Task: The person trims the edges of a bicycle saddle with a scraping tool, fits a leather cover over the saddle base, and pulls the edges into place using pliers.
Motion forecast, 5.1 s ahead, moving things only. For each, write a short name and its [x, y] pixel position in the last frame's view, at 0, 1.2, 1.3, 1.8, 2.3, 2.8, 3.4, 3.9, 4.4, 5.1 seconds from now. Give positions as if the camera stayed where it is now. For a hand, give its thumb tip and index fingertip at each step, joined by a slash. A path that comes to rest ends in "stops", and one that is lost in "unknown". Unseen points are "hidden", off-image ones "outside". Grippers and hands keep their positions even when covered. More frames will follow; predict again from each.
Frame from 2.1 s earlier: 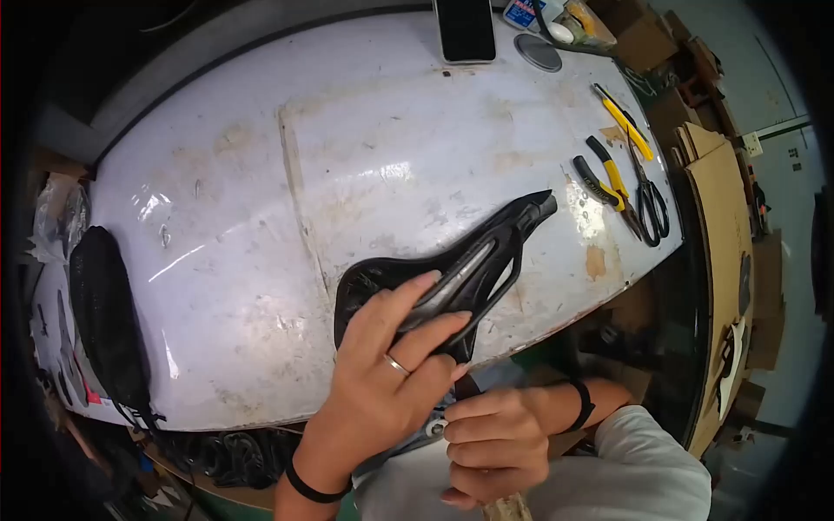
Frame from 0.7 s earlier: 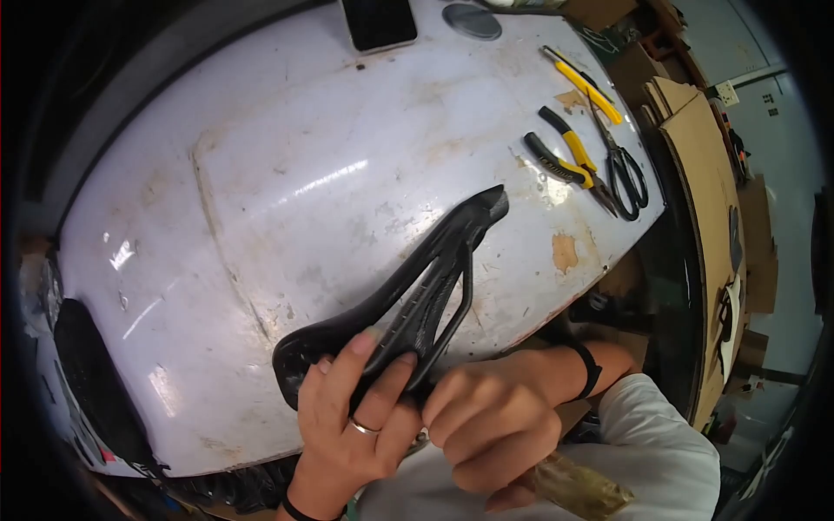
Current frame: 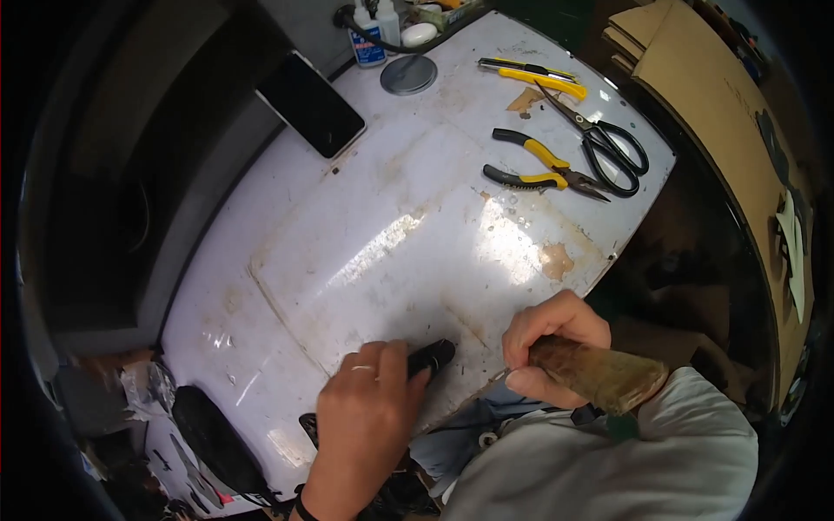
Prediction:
black bicycle saddle: [420, 365] [418, 367] [420, 368] [412, 370] [416, 368] [410, 357] [391, 382] [394, 383] [394, 379] [396, 386]
scraping knife with tape-wrapped handle: [573, 365] [598, 361] [599, 360] [592, 370] [525, 435] [454, 449] [467, 432] [462, 430] [466, 434] [452, 472]
left hand: [415, 376]/[404, 354] [424, 395]/[431, 388] [424, 393]/[430, 383] [417, 397]/[416, 388] [405, 394]/[409, 389] [404, 379]/[396, 368] [359, 395]/[361, 380] [365, 397]/[364, 384] [367, 380]/[366, 376] [364, 402]/[361, 387]
right hand: [505, 379]/[531, 337] [528, 367]/[547, 339] [527, 367]/[546, 339] [530, 407]/[537, 356] [493, 464]/[491, 450] [413, 478]/[441, 462] [430, 461]/[444, 453] [426, 455]/[442, 447] [457, 459]/[449, 456] [409, 479]/[424, 470]

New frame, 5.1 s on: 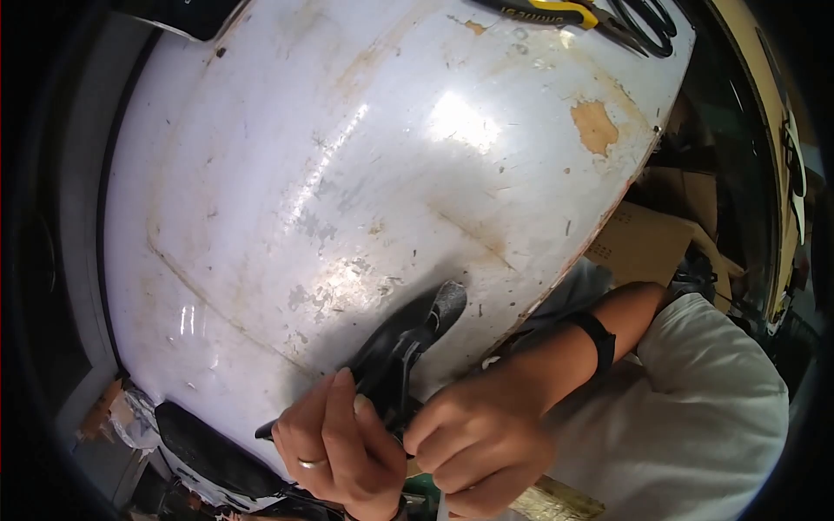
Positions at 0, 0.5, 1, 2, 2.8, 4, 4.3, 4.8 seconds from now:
black bicycle saddle: [384, 362] [418, 316] [405, 319] [370, 305] [429, 337] [433, 338] [430, 346] [430, 361]
scraping knife with tape-wrapped handle: [508, 479] [629, 387] [606, 384] [542, 442] [575, 431] [511, 444] [587, 432] [639, 392]
left hand: [347, 403]/[334, 381] [420, 359]/[415, 340] [414, 359]/[417, 355] [368, 345]/[369, 329] [442, 359]/[437, 359] [450, 360]/[442, 356] [438, 377]/[452, 372] [453, 364]/[435, 345]
right hand: [453, 507]/[466, 483] [577, 436]/[585, 407] [560, 453]/[571, 416] [412, 467]/[442, 437] [585, 515]/[579, 461] [476, 513]/[516, 473] [533, 486]/[537, 446] [606, 455]/[610, 409]

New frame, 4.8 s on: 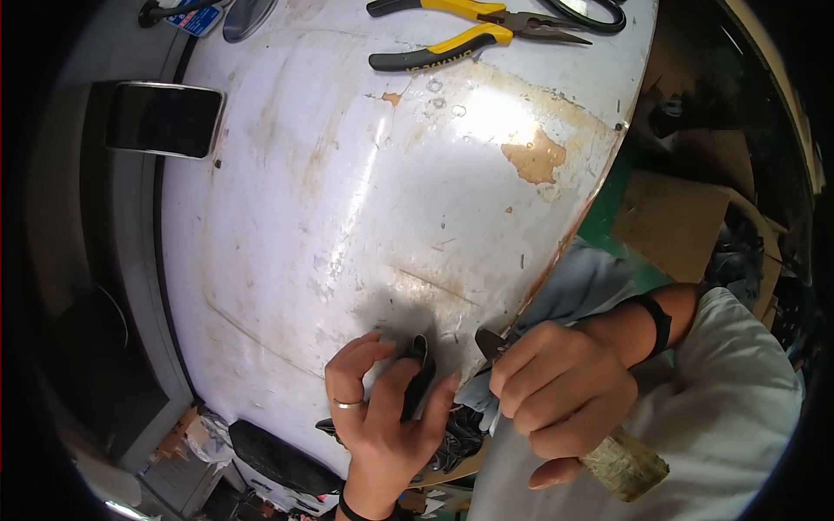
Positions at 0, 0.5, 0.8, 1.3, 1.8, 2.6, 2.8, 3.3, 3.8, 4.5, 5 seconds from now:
black bicycle saddle: [414, 380] [415, 361] [413, 357] [340, 416] [385, 365] [306, 460] [314, 462] [323, 454] [326, 452] [212, 492] outside
scraping knife with tape-wrapped handle: [576, 423] [522, 444] [481, 443] [486, 457] [515, 472] [590, 419] [596, 399] [570, 419] [557, 429] [570, 432] [574, 422]
left hand: [440, 381]/[413, 369] [421, 374]/[415, 381] [419, 365]/[403, 384] [417, 388]/[414, 392] [403, 378]/[392, 382] [358, 408]/[349, 420] [359, 412]/[342, 416] [362, 408]/[341, 403] [368, 413]/[350, 395] [240, 495]/[191, 494] outside
right hand: [529, 476]/[542, 435] [497, 491]/[514, 459] [476, 497]/[496, 467] [448, 488]/[469, 460] outside/[486, 477] [582, 466]/[559, 428] [581, 453]/[576, 413] [548, 455]/[559, 404] [559, 474]/[549, 426] [573, 475]/[545, 436] [569, 463]/[553, 424]

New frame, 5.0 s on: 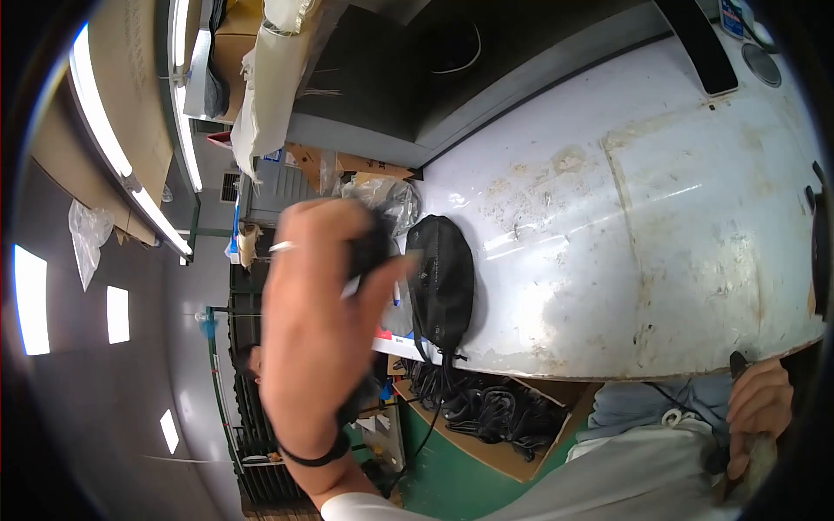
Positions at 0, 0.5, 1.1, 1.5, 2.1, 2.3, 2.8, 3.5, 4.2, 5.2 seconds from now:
black bicycle saddle: [367, 247] [223, 317] [273, 281] [613, 290] [664, 309] [670, 302] [685, 292] [668, 296] [690, 292] [688, 290]
scraping knife with tape-wrapped handle: [756, 430] [757, 408] [766, 405] [785, 412] hidden hidden [735, 413] [751, 374] [749, 431] [750, 428]
left hand: [397, 262]/[359, 218] [242, 300]/[192, 279] [308, 269]/[253, 239] [693, 337]/[702, 316] [722, 359]/[732, 337] [724, 355]/[731, 334] [714, 339]/[723, 331] [711, 355]/[716, 344] [710, 327]/[724, 317] [707, 337]/[717, 331]
right hand: [720, 467]/[742, 428] [745, 412]/[746, 407] [747, 432]/[751, 399] [778, 416]/[770, 410] [761, 442]/[776, 409] [774, 410]/[777, 401] [713, 429]/[726, 422] [760, 395]/[739, 391] [733, 437]/[739, 426] [739, 433]/[741, 423]

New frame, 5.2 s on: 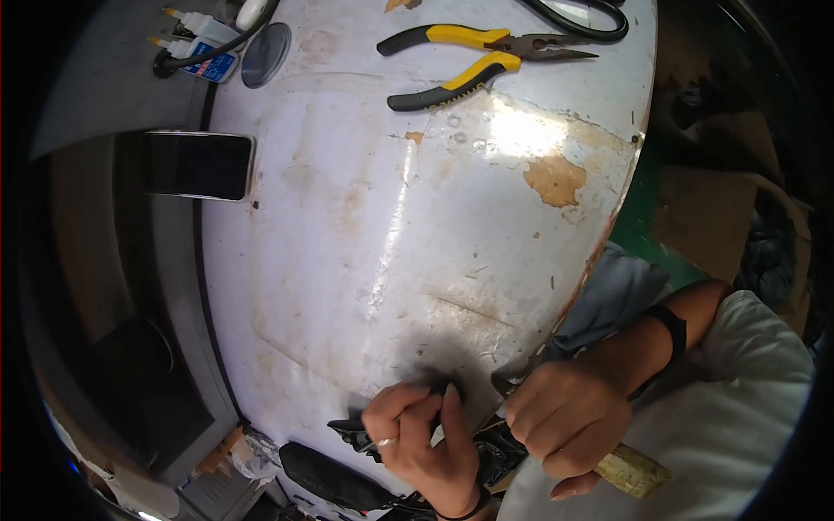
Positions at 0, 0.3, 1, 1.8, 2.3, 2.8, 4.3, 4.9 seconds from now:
black bicycle saddle: [362, 432] [425, 400] [374, 417] [375, 422] [386, 422] [372, 428] [381, 430] [382, 432]
scraping knife with tape-wrapped handle: [586, 440] [562, 441] [527, 465] [546, 460] [534, 469] [452, 515] [509, 460] [493, 475]
left hand: [452, 397]/[442, 401] [446, 389]/[445, 402] [456, 400]/[454, 414] [458, 407]/[442, 410] [452, 413]/[453, 420] [469, 421]/[453, 420] [455, 426]/[459, 442] [468, 425]/[457, 438]
right hand: [551, 485]/[561, 454] [532, 483]/[544, 453] [512, 505]/[548, 468] [508, 492]/[531, 474] outside/[557, 483] outside/[463, 490] [504, 514]/[508, 484] outside/[524, 503]

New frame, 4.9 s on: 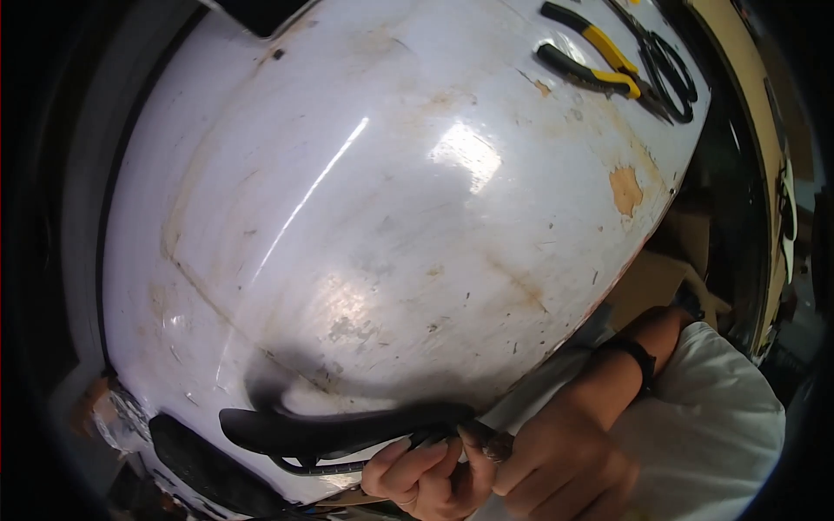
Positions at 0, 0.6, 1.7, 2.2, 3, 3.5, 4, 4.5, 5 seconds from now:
black bicycle saddle: [341, 435] [319, 440] [337, 433] [309, 430] [310, 421] [310, 422] [310, 431] [285, 439] [302, 453]
scraping knife with tape-wrapped handle: [541, 479] [568, 490] [599, 453] outside [546, 459] [522, 465] [594, 486] [460, 512] [575, 504]
left hand: [467, 429]/[457, 445] [437, 434]/[420, 425] [460, 436]/[448, 427] [440, 440]/[423, 433] [450, 419]/[436, 421] [460, 424]/[435, 414] [463, 433]/[372, 431] [450, 433]/[316, 464] [427, 484]/outside
right hand: outside/[583, 499] outside/[559, 494] [620, 505]/[570, 489] outside [525, 515]/[515, 486] [464, 520]/[471, 490] outside/[531, 507] outside/[427, 494] outside/[563, 498]

